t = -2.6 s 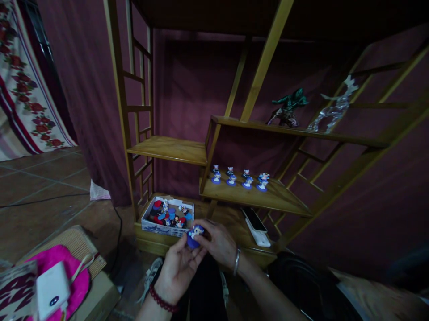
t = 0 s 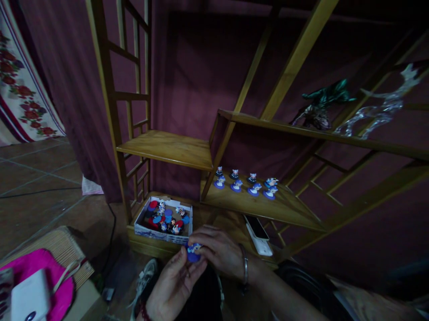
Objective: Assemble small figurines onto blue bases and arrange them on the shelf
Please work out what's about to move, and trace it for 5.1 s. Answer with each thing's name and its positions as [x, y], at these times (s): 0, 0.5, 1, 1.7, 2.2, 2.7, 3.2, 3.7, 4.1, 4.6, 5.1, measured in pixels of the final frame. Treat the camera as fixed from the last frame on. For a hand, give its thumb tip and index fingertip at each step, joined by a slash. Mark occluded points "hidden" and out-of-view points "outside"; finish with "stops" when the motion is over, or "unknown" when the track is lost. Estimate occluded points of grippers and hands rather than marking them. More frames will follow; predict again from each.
purple and white figurine on blue base: [194, 252] [198, 261] [196, 255] [195, 242] [195, 242] [202, 248] [209, 252] [210, 248] [208, 246] stops
left hand: [186, 249]/[190, 248] [189, 254]/[196, 255] [188, 253]/[193, 249] [188, 243]/[195, 241] [188, 241]/[196, 240] [192, 249]/[197, 247] [199, 255]/[203, 248] [201, 251]/[204, 244] [201, 247]/[205, 244] [198, 248]/[202, 242] [197, 249]/[200, 244]
right hand: [194, 249]/[186, 247] [200, 259]/[190, 259] [197, 255]/[189, 250] [197, 247]/[188, 229] [198, 246]/[189, 227] [204, 252]/[197, 235] [212, 258]/[204, 237] [214, 260]/[209, 229] [214, 253]/[208, 228] [211, 252]/[205, 230] [208, 252]/[203, 233]

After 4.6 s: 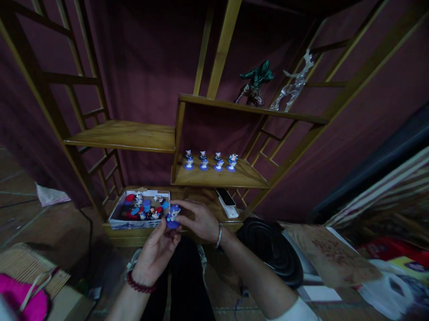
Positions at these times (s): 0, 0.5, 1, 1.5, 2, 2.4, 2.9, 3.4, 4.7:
purple and white figurine on blue base: [173, 216] [172, 216] [173, 217] [173, 213] [184, 211] [201, 209] [213, 207] [218, 206] [207, 193]
left hand: [167, 220]/[171, 215] [166, 220]/[169, 217] [168, 222]/[167, 220] [167, 218]/[167, 214] [179, 217]/[178, 210] [195, 213]/[196, 206] [209, 210]/[208, 204] [215, 212]/[212, 207] [206, 197]/[203, 192]
right hand: [176, 218]/[170, 203] [173, 219]/[168, 206] [173, 218]/[171, 207] [174, 215]/[170, 198] [185, 222]/[184, 201] [199, 221]/[200, 199] [210, 218]/[211, 198] [215, 217]/[217, 197] [205, 203]/[206, 187]

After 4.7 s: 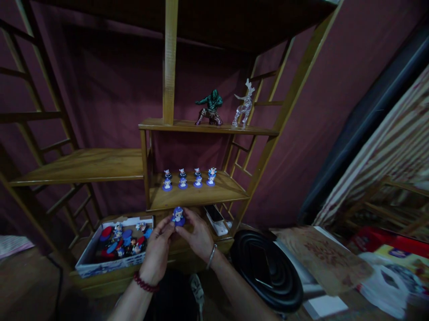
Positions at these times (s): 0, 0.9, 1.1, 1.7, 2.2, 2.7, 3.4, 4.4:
purple and white figurine on blue base: [178, 217] [167, 194] stops
left hand: [176, 222]/[175, 216] [164, 209]/[164, 202] [163, 208]/[163, 202] [162, 205]/[163, 201] [163, 205]/[164, 201] [164, 206]/[161, 200] stops
right hand: [177, 228]/[179, 209] [166, 202]/[173, 184] [164, 201]/[172, 184] [164, 202]/[169, 186] [165, 201]/[169, 188] [168, 199]/[169, 187] [172, 190]/[170, 182] [169, 189]/[169, 181]

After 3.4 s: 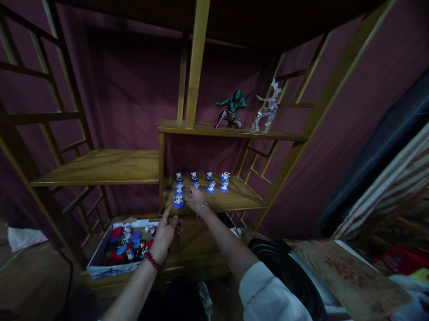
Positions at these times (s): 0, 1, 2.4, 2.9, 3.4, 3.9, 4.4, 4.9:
left hand: [180, 215]/[173, 205] [180, 216]/[172, 206] [181, 220]/[172, 205] [180, 221]/[173, 204] [180, 226]/[173, 209] [174, 234]/[175, 218] unknown
right hand: [184, 195]/[183, 187] [181, 194]/[181, 185] [181, 207]/[181, 193] [181, 207]/[182, 192] [187, 205]/[187, 194] [178, 228]/[172, 222] [159, 243]/[150, 241] [145, 250]/[136, 250]

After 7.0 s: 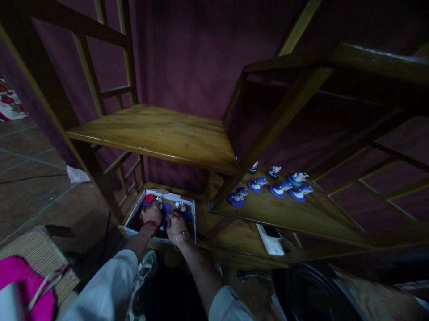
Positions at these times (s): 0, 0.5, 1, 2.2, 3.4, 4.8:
small white and purple figurine: hidden hidden [169, 208] [181, 231] [182, 235] [181, 229]
left hand: [158, 211]/[159, 206] [158, 208]/[160, 201] [168, 205]/[167, 203] [178, 232]/[176, 229] [175, 236]/[177, 234] [179, 214]/[179, 209]
right hand: [170, 221]/[166, 219] [172, 219]/[168, 211] [178, 216]/[173, 210] [184, 232]/[179, 227] [182, 238]/[180, 231] [181, 233]/[182, 229]

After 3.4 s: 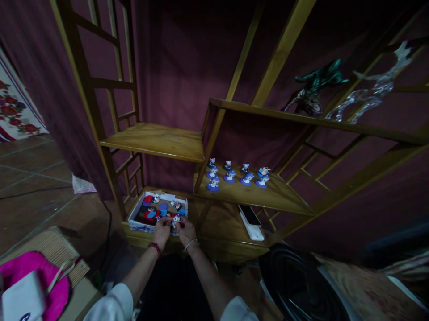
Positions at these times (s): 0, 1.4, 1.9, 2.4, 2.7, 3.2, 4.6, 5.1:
round blue base: [164, 207] hidden hidden hidden hidden [166, 206] [169, 225] [172, 228]
left hand: [170, 222]/[172, 220] [174, 208]/[174, 205] [172, 207]/[172, 204] [169, 206]/[171, 201] [170, 205]/[172, 202] [163, 199]/[167, 200] [165, 217]/[172, 223] [167, 219]/[173, 222]
right hand: [176, 222]/[175, 218] [176, 221]/[176, 218] [175, 221]/[176, 218] [176, 221]/[176, 218] [176, 220]/[177, 217] [177, 219]/[178, 216] [179, 218]/[181, 210] [182, 221]/[184, 212]

